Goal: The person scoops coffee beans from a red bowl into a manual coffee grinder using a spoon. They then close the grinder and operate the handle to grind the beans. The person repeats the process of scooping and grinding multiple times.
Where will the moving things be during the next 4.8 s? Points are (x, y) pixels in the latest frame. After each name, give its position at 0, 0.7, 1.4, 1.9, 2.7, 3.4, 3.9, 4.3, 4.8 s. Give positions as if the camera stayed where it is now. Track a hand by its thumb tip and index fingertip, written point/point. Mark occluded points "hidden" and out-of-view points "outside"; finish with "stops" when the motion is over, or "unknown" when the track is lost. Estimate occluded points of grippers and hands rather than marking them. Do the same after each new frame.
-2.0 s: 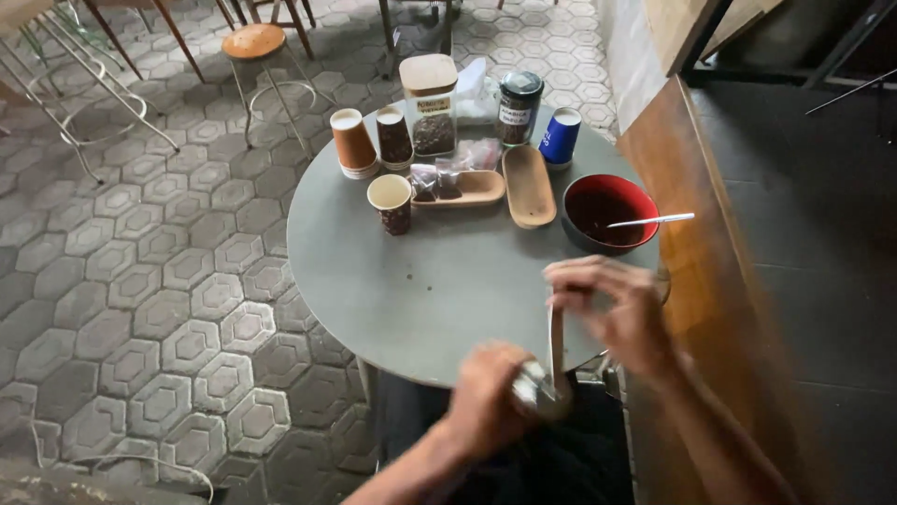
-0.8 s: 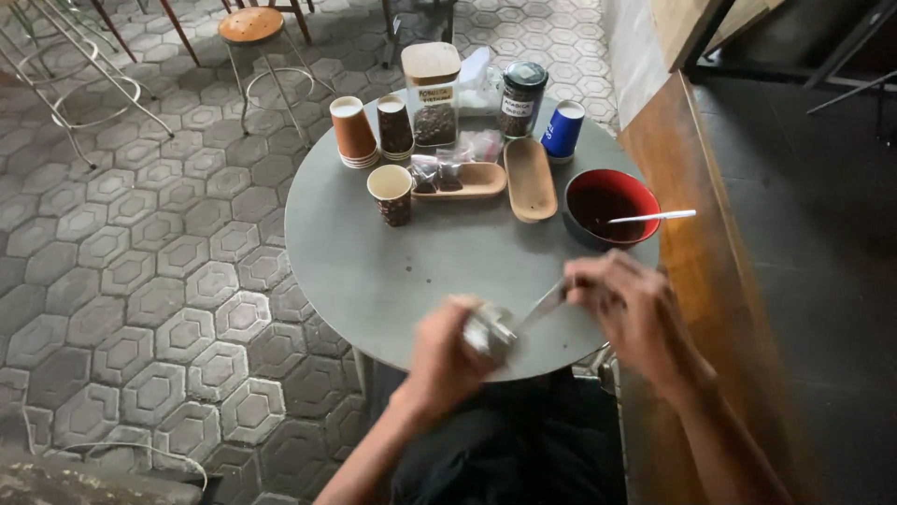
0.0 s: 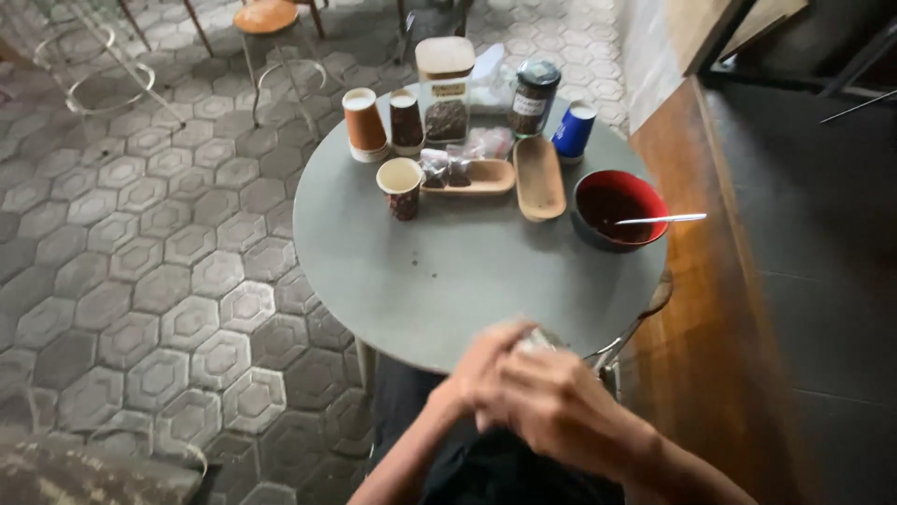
silver manual coffee grinder: (534, 344) (553, 393) (535, 353) (538, 284) (540, 149) (503, 121) (556, 132) (512, 105) (485, 118)
left hand: (527, 360)/(535, 334) (535, 413)/(556, 373) (528, 379)/(532, 335) (499, 299)/(505, 281) (537, 177)/(540, 128) (514, 134)/(502, 99) (558, 150)/(555, 118) (511, 143)/(506, 125) (501, 129)/(481, 95)
right hand: (491, 395)/(474, 384) (522, 334)/(522, 322) (557, 281)/(554, 259) (520, 216)/(515, 196) (615, 119)/(600, 97) (578, 124)/(571, 112) (582, 41)/(574, 25) (523, 144)/(513, 139) (555, 120)/(555, 110)

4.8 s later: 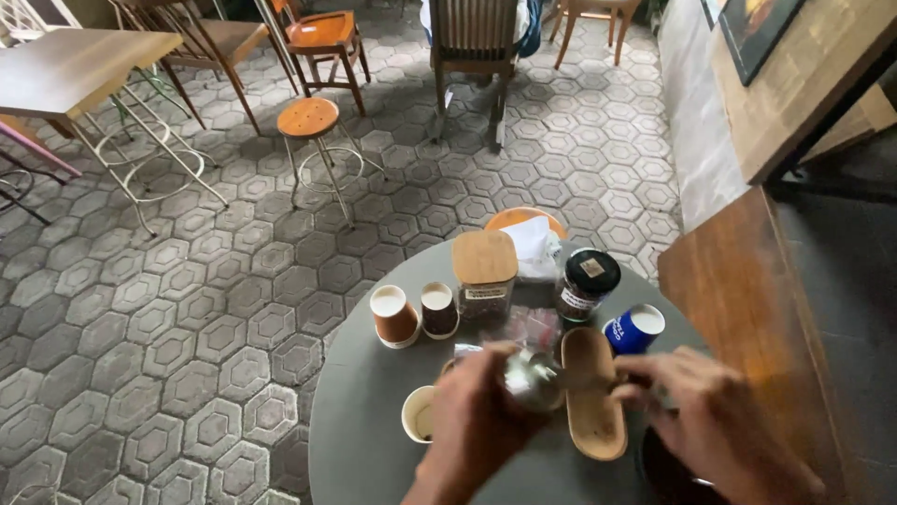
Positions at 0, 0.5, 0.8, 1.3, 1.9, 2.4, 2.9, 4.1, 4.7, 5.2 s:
silver manual coffee grinder: (530, 379) (582, 471) (495, 375) (476, 366) (488, 373) (490, 373) (491, 427) (584, 434) (606, 445) (607, 445)
left hand: (550, 400)/(526, 357) (569, 487)/(583, 450) (506, 406)/(493, 358) (503, 388)/(475, 349) (497, 401)/(486, 355) (518, 403)/(491, 352) (519, 449)/(510, 403) (557, 447)/(566, 432) (582, 456)/(594, 417) (584, 458)/(582, 445)
right hand: (620, 400)/(618, 368) (619, 374)/(611, 340) outside/(541, 491) (574, 451)/(567, 423) (572, 485)/(565, 457) (589, 443)/(580, 422) (592, 420)/(586, 398) (544, 479)/(533, 459) (603, 367)/(587, 357) (571, 485)/(554, 458)

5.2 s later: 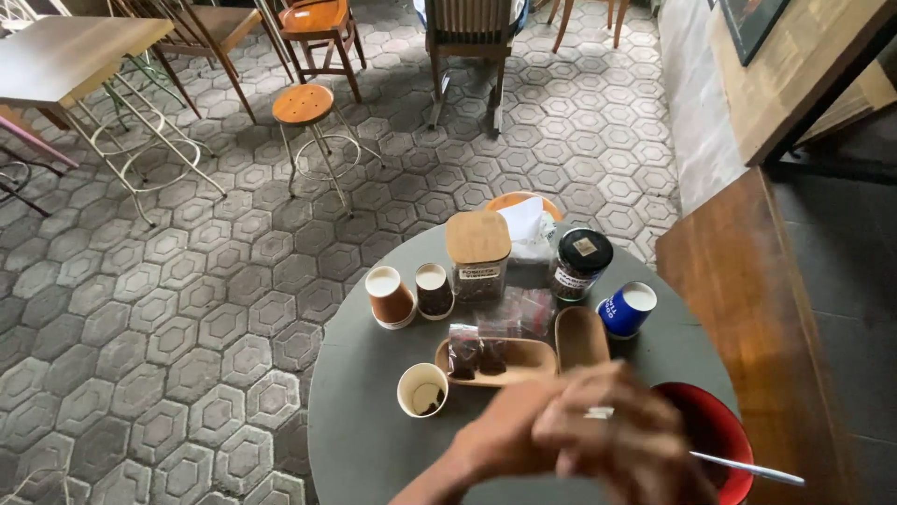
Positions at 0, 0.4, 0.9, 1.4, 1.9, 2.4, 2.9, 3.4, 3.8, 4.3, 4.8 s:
silver manual coffee grinder: (598, 414) (534, 343) (480, 313) (526, 352) (555, 395) (563, 430) (560, 412) (519, 345) (492, 310) (568, 424) (533, 333)
left hand: (578, 429)/(576, 417) (563, 354)/(544, 337) (508, 347)/(486, 304) (535, 377)/(531, 332) (535, 423)/(555, 373) (538, 439)/(560, 411) (545, 416)/(550, 392) (519, 369)/(517, 339) (522, 354)/(490, 304) (562, 467)/(556, 405) (552, 369)/(533, 330)
right hand: (563, 448)/(548, 424) (557, 475)/(546, 453) (575, 404)/(554, 383) (604, 334)/(600, 316) (587, 321)/(588, 298) (563, 339)/(567, 327) (547, 389)/(537, 372) (520, 397)/(514, 381) (586, 386)/(581, 360) (590, 327)/(592, 303) (604, 444)/(592, 418)

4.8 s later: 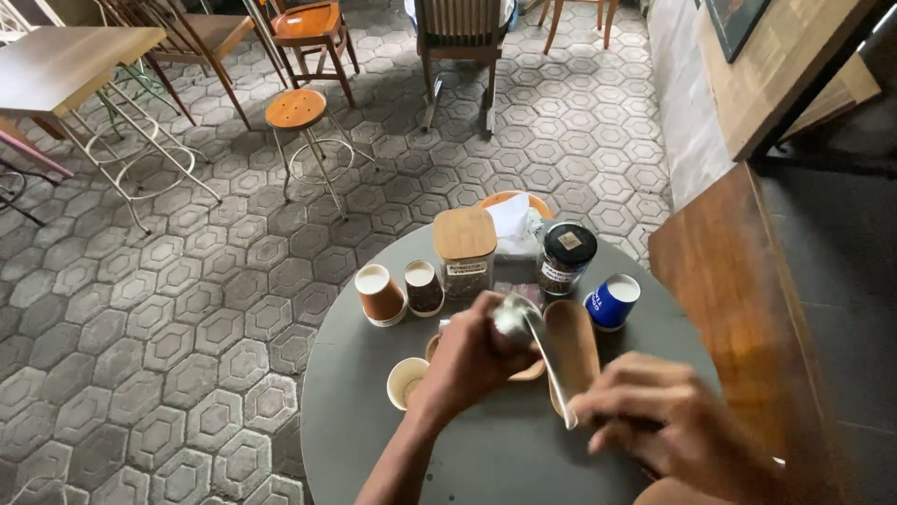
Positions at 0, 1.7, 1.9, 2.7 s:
silver manual coffee grinder: (513, 324) outside outside (474, 481)
left hand: (534, 359)/(515, 322) outside/(453, 496) outside (511, 487)/(484, 459)
right hand: (581, 429)/(568, 404) outside (485, 454)/(474, 421) outside

